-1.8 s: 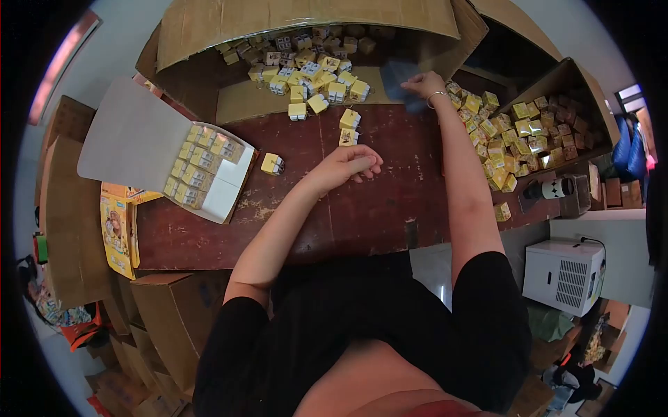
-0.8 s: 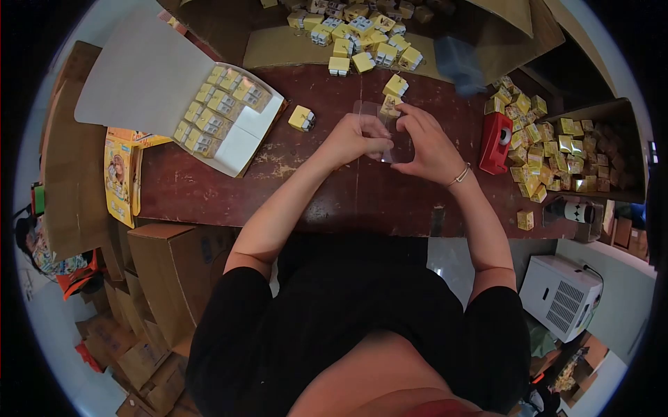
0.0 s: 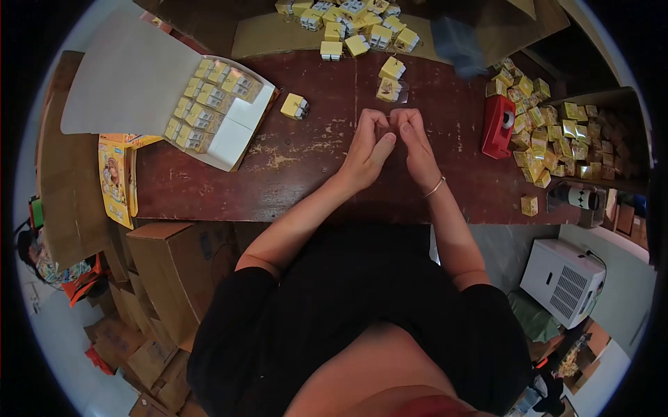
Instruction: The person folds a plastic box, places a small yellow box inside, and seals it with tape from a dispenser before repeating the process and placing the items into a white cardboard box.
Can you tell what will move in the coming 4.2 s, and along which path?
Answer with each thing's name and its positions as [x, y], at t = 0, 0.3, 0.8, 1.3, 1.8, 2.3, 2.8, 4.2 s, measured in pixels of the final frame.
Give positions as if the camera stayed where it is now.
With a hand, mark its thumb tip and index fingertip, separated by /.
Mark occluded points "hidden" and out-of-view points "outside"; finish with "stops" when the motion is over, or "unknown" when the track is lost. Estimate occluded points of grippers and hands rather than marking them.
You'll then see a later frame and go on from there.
clear plastic box: [390, 117] [397, 159] [399, 166] [425, 163] [457, 153] [421, 157] [406, 146] [251, 161]
small yellow box: [529, 205] [529, 205] [529, 205] [529, 205] [534, 201] [506, 196] [436, 121] [263, 177]
left hand: [390, 139]/[386, 122] [397, 147]/[398, 114] [393, 140]/[403, 129] [413, 164]/[425, 153] [461, 163]/[463, 140] [425, 160]/[425, 144] [411, 169]/[405, 142] [235, 181]/[247, 165]
right hand: [396, 128]/[398, 100] [391, 164]/[389, 137] [390, 171]/[388, 142] [415, 171]/[419, 138] [539, 192]/[541, 195] [507, 199]/[530, 186] [447, 141]/[443, 115] [295, 129]/[289, 110]

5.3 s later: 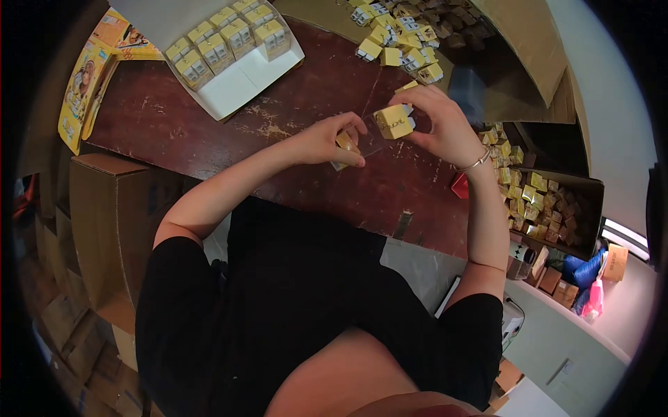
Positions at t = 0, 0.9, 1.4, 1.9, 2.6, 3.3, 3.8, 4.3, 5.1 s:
clear plastic box: [358, 144] [372, 149] [389, 153] [406, 166] [437, 177] [469, 192] [460, 185] [461, 186] [466, 178]
small yellow box: [343, 149] [370, 160] hidden hidden hidden hidden [456, 184] [462, 179] [469, 179]
yellow and white cube keychain: [395, 121] [370, 146] [387, 151] [401, 165] [434, 175] [469, 192] [462, 186] [464, 193] hidden
left hand: [359, 165]/[364, 137] [365, 150]/[374, 136] [390, 156]/[402, 142] [410, 153]/[415, 146] [426, 191]/[435, 169] [454, 201]/[468, 187] [450, 188]/[468, 175] [458, 187]/[460, 175] [455, 187]/[465, 169]
right hand: [411, 130]/[398, 103] [373, 147]/[373, 159] [360, 161]/[396, 128] [378, 169]/[411, 141] [460, 199]/[472, 191] [468, 208]/[468, 207] [453, 188]/[452, 185] [455, 196]/[462, 187] [471, 203]/[470, 198]

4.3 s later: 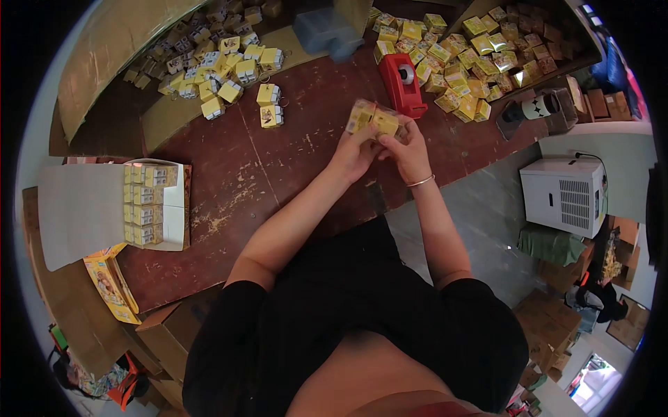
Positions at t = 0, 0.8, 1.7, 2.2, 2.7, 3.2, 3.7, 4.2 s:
clear plastic box: [373, 122] [370, 110] [231, 232] [152, 223] [144, 235] stops
small yellow box: [361, 118] [371, 109] [233, 236] hidden hidden hidden hidden hidden
yellow and white cube keychain: [385, 124] hidden [223, 223] [174, 231] [140, 237] stops
clear plastic box: hidden hidden hidden hidden [315, 30] [283, 146] [266, 170] [270, 173]
left hand: [373, 125]/[374, 108] [379, 124]/[369, 100] [208, 208]/[226, 200] [157, 203]/[146, 208] [172, 196]/[167, 190] [258, 141]/[269, 134] [270, 179]/[275, 173] [263, 186]/[268, 180]
right hand: [384, 134]/[389, 116] [408, 123]/[402, 120] [245, 227]/[212, 211] [281, 137]/[278, 128] [310, 26]/[329, 20] [301, 142]/[301, 135] [298, 190]/[265, 139] [299, 196]/[274, 142]

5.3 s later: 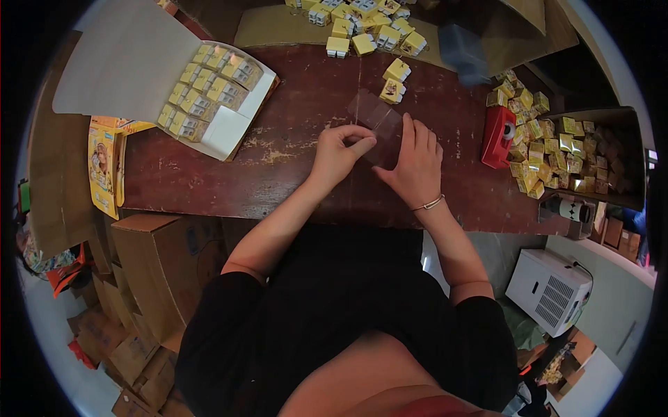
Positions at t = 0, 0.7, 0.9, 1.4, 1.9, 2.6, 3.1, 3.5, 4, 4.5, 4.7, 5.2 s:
clear plastic box: [380, 130] [389, 140] [398, 127] [392, 157] [393, 171] [401, 170] [415, 192] [460, 158] [415, 120] [389, 132] [373, 137] [366, 147]
small yellow box: hidden hidden hidden hidden hidden hidden hidden hidden [523, 150] [439, 146] [440, 148] [393, 127]
left hand: [373, 142]/[372, 137] [382, 140]/[378, 107] [390, 148]/[381, 107] [396, 154]/[390, 130] [395, 173]/[402, 144] [406, 157]/[413, 149] [411, 180]/[427, 166] [399, 105]/[388, 60] [413, 123]/[415, 107] [388, 141]/[395, 123] [373, 142]/[381, 126] [380, 167]/[375, 135]
right hand: [382, 166]/[409, 116] [395, 147]/[402, 115] [400, 143]/[418, 107] [383, 185]/[398, 129] [389, 189]/[376, 151] [391, 192]/[386, 164] [399, 193]/[394, 170] [457, 178]/[461, 150] [532, 131]/[545, 122] [440, 144]/[449, 143] [436, 154]/[447, 133] [404, 141]/[402, 114]

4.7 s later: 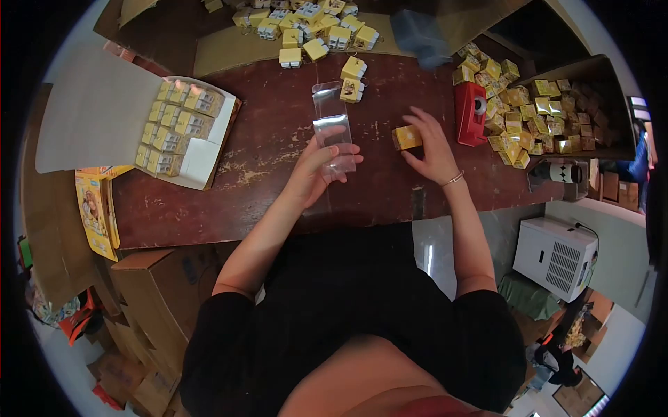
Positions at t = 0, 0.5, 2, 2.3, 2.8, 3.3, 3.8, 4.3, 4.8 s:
clear plastic box: [334, 141] [331, 152] [283, 143] [281, 144] [287, 153] [329, 151] [348, 152] [360, 151] [383, 158]
small yellow box: [407, 138] [351, 127] [285, 160] [283, 161] [282, 165] [325, 169] [348, 163] hidden hidden
yellow and white cube keychain: [352, 91] [352, 91] [332, 108] [336, 129] [343, 125] [331, 144] [347, 149] [360, 151] [385, 158]
left hand: [334, 146]/[342, 128] [349, 169]/[339, 137] [282, 155]/[284, 141] [272, 146]/[284, 134] [291, 156]/[289, 144] [338, 168]/[332, 138] [341, 151]/[346, 128] [358, 149]/[359, 129] [387, 152]/[390, 135]
right hand: [405, 144]/[412, 121] [365, 138]/[357, 112] [331, 120]/[330, 100] [341, 141]/[339, 107] [355, 138]/[336, 111] [352, 134]/[324, 122] [351, 149]/[354, 156] [343, 167]/[363, 125] [362, 168]/[384, 129]

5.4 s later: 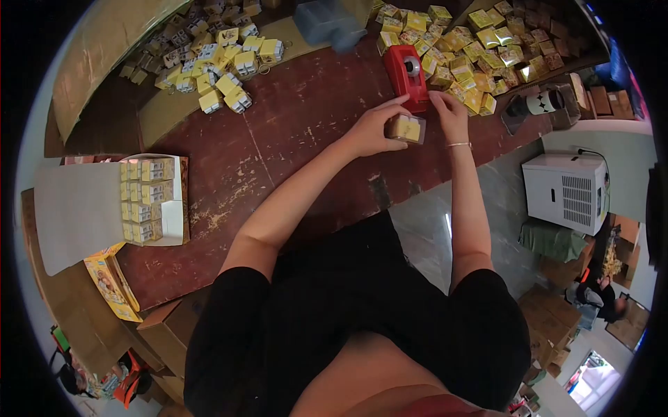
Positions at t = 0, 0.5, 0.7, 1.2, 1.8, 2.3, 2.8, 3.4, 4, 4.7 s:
clear plastic box: [406, 128] [407, 119] [388, 110] [390, 126] [404, 117] [382, 109] [292, 149] [153, 219] stops
small yellow box: hidden hidden [378, 114] [384, 137] [401, 107] [383, 107] [289, 140] hidden hidden hidden
yellow and white cube keychain: [408, 128] [410, 119] [391, 108] [393, 118] [409, 128] [362, 143] [297, 168] [151, 217] stops
clear plastic box: hidden hidden hidden hidden hidden hidden hidden hidden [290, 24] [250, 149]
left hand: [403, 142]/[405, 113] [406, 139]/[412, 111] [385, 125]/[384, 97] [393, 143]/[384, 106] [411, 118]/[408, 102] [383, 120]/[378, 95] [278, 156]/[287, 143] [163, 219]/[148, 216] [199, 154]/[211, 143] [252, 159]/[259, 149]
right hand: [429, 95]/[428, 92] [432, 112]/[431, 111] [417, 129]/[412, 127] [392, 120]/[401, 106] [426, 92]/[427, 92] [404, 120]/[398, 120] [295, 157]/[291, 132] [265, 75]/[266, 64] [288, 38]/[286, 32] [293, 156]/[274, 140]

